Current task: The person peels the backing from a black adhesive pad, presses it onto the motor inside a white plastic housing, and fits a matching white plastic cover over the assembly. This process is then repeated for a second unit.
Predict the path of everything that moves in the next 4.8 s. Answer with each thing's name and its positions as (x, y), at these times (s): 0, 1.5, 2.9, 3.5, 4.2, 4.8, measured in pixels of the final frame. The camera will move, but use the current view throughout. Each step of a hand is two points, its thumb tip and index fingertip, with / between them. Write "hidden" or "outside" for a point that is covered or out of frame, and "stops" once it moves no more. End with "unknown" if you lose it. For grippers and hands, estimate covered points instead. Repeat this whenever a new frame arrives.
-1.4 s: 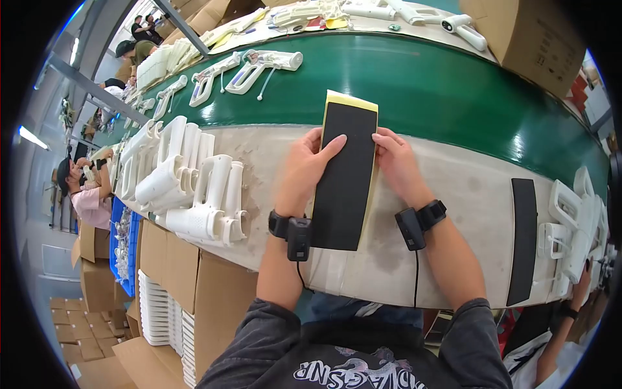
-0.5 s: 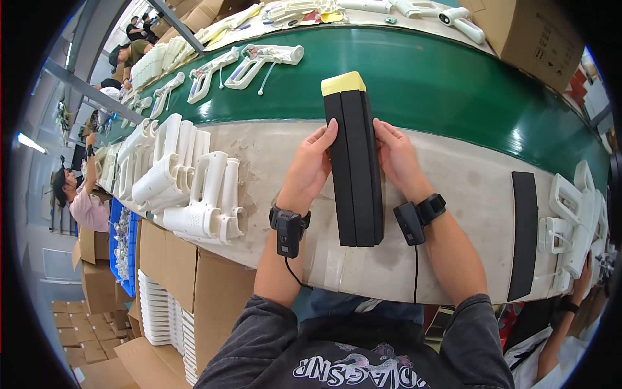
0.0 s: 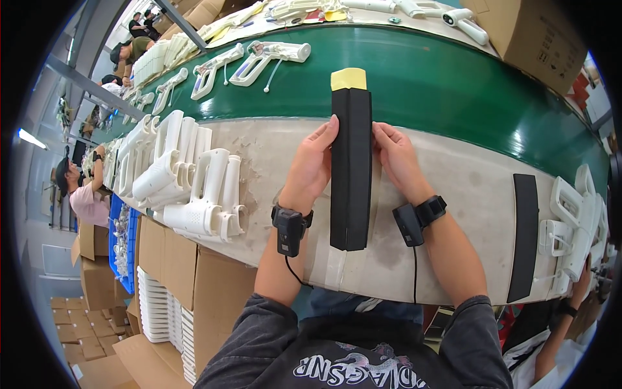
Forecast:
black foam pad sheet with yellow backing: (351, 163) (309, 153) (286, 177) (340, 193) (360, 190) (355, 174)
white plastic housing with motor and battery: (268, 59) (268, 59) (415, 200) (409, 200) stops
small black adhesive pad: hidden hidden hidden hidden (392, 144) (434, 167)
left hand: (333, 115)/(353, 121) (322, 120)/(351, 112) (279, 110)/(295, 106) (339, 126)/(340, 115) (358, 170)/(360, 125) (322, 148)/(335, 119)
right hand: (375, 125)/(361, 126) (338, 64)/(334, 36) (462, 215)/(460, 164) (408, 141)/(401, 109) (401, 152)/(392, 140) (436, 169)/(438, 156)

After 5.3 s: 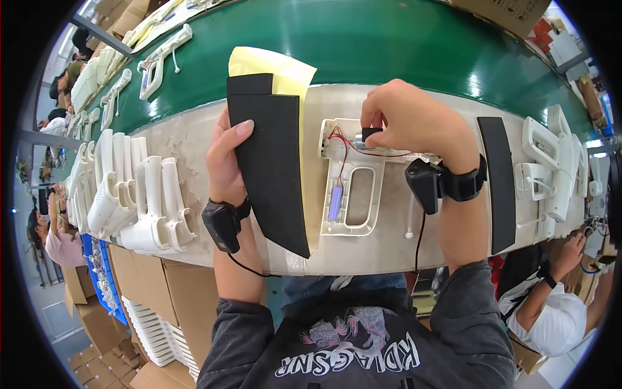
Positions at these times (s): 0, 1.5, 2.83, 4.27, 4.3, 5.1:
black foam pad sheet with yellow backing: (271, 156) (361, 138) (361, 138) (361, 138) (361, 138) (268, 188)
small black adhesive pad: (371, 135) (433, 62) (427, 64) (386, 138) (387, 138) hidden
left hand: (243, 126)/(255, 90) (368, 149)/(370, 132) (372, 144)/(373, 130) (289, 120)/(254, 102) (291, 121)/(255, 102) (254, 99)/(260, 101)
right hand: (375, 139)/(376, 125) (433, 64)/(430, 58) (435, 68)/(427, 60) (384, 147)/(383, 130) (384, 147)/(383, 130) (297, 130)/(284, 110)

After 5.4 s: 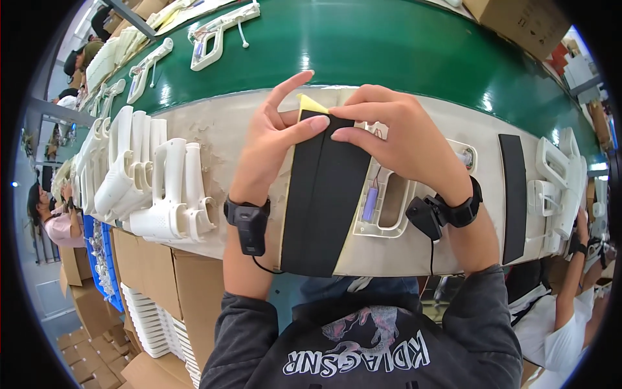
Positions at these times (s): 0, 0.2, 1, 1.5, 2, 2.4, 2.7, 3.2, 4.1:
black foam pad sheet with yellow backing: (325, 190) (332, 191) (351, 195) (305, 183) (288, 156) stops
white plastic cover with vent holes: (165, 202) (165, 202) (165, 202) (165, 202) (165, 202) (165, 202) (165, 202) (165, 202) (144, 228)
small black adhesive pad: (340, 121) (344, 125) (352, 132) (420, 87) (375, 203) stops
small black adhesive pad: hidden hidden hidden (273, 106) (284, 112) (284, 112) (284, 112) hidden hidden
left hand: (323, 118)/(308, 77) (324, 127)/(312, 77) (330, 163)/(318, 73) (284, 134)/(285, 69) (296, 124)/(277, 84) (295, 123)/(274, 81) (297, 120)/(281, 78) (309, 113)/(288, 78) (260, 108)/(267, 81)
right hand: (344, 133)/(336, 111) (345, 140)/(335, 120) (359, 134)/(349, 122) (418, 104)/(406, 80) (397, 204)/(369, 198) (391, 208)/(362, 195) (395, 203)/(369, 191) (244, 179)/(211, 182) (229, 200)/(165, 194)

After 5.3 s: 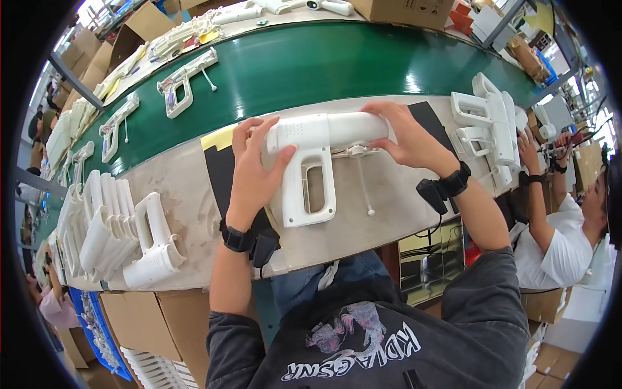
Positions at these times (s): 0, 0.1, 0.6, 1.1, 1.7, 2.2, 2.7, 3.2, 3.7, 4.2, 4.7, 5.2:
white plastic housing with motor and battery: (321, 160) (321, 160) (321, 160) (321, 160) (323, 160) (319, 166) (469, 107) (523, 135) (510, 133) hidden hidden hidden
white plastic housing with motor and battery: (183, 81) (183, 81) (183, 81) (183, 81) (183, 81) (183, 81) (183, 81) (183, 81) (183, 81) (183, 81) (208, 70) (221, 70)
white plastic cover with vent holes: (316, 151) (315, 155) (317, 156) (319, 159) (320, 154) (318, 161) (469, 99) (524, 132) (511, 129) hidden hidden hidden
left hand: (288, 147)/(274, 120) (294, 151)/(279, 122) (295, 151)/(287, 125) (296, 157)/(296, 132) (302, 159)/(295, 134) (295, 165)/(292, 133) (268, 142)/(269, 129) (269, 145)/(271, 134) (268, 155)/(270, 141) (292, 149)/(289, 137) (245, 160)/(200, 143) (219, 145)/(210, 140)
right hand: (376, 144)/(365, 109) (375, 148)/(363, 114) (376, 150)/(366, 118) (374, 155)/(357, 125) (368, 141)/(360, 127) (380, 162)/(368, 156) (515, 145)/(499, 136) (538, 160)/(526, 158) (521, 166)/(508, 170) (488, 171)/(486, 162) (231, 96)/(227, 86) (247, 92)/(248, 91)

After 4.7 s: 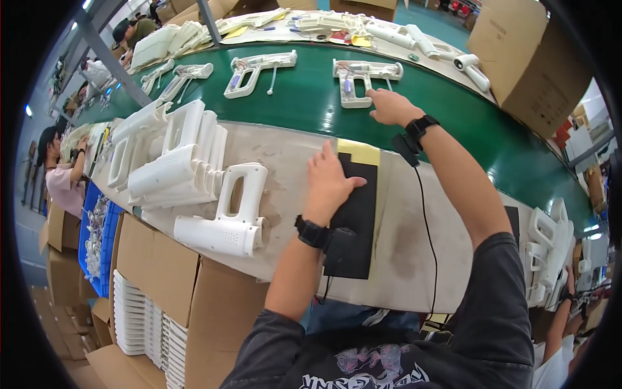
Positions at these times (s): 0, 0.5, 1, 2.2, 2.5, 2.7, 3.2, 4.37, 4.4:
black foam pad sheet with yellow backing: (356, 212) (349, 210) (336, 199) (387, 175) (374, 168) (401, 159) (392, 176) (389, 182) (388, 182)
white plastic housing with motor and battery: (363, 80) (382, 90) (426, 221) (424, 230) stops
small black adhesive pad: (344, 158) (344, 152) hidden (380, 136) (408, 166) (457, 149) (433, 204) (437, 211) (437, 211)
left hand: (360, 183)/(324, 142) (353, 160)/(338, 146) (312, 125)/(330, 126) (370, 159)/(364, 141) (380, 173)/(385, 158) (377, 160)/(374, 143) (370, 146)/(357, 131) (377, 153)/(371, 146) (379, 155)/(372, 146)
right hand: (368, 115)/(366, 102) (390, 122)/(390, 121) (423, 268)/(424, 264) (390, 153)/(387, 127) (407, 173)/(402, 151) (445, 164)/(447, 146) (432, 214)/(430, 200) (401, 166)/(396, 146) (402, 167)/(396, 147)

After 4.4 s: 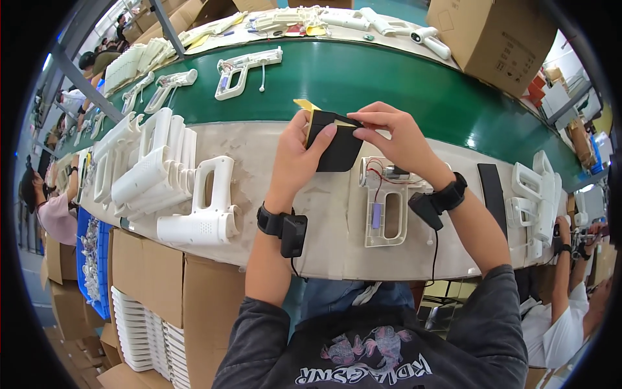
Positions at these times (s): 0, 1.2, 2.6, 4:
black foam pad sheet with yellow backing: (333, 141) (342, 144) (293, 141) (306, 179)
white plastic cover with vent holes: (202, 212) (202, 212) (202, 212) (374, 236)
small black adhesive pad: (354, 122) (392, 122) (375, 214) hidden
left hand: (333, 124)/(327, 118) (345, 131)/(339, 125) (275, 102)/(275, 104) (340, 287)/(351, 244)
right hand: (360, 133)/(351, 116) (396, 127)/(381, 121) (429, 194)/(423, 182) (468, 174)/(469, 155)

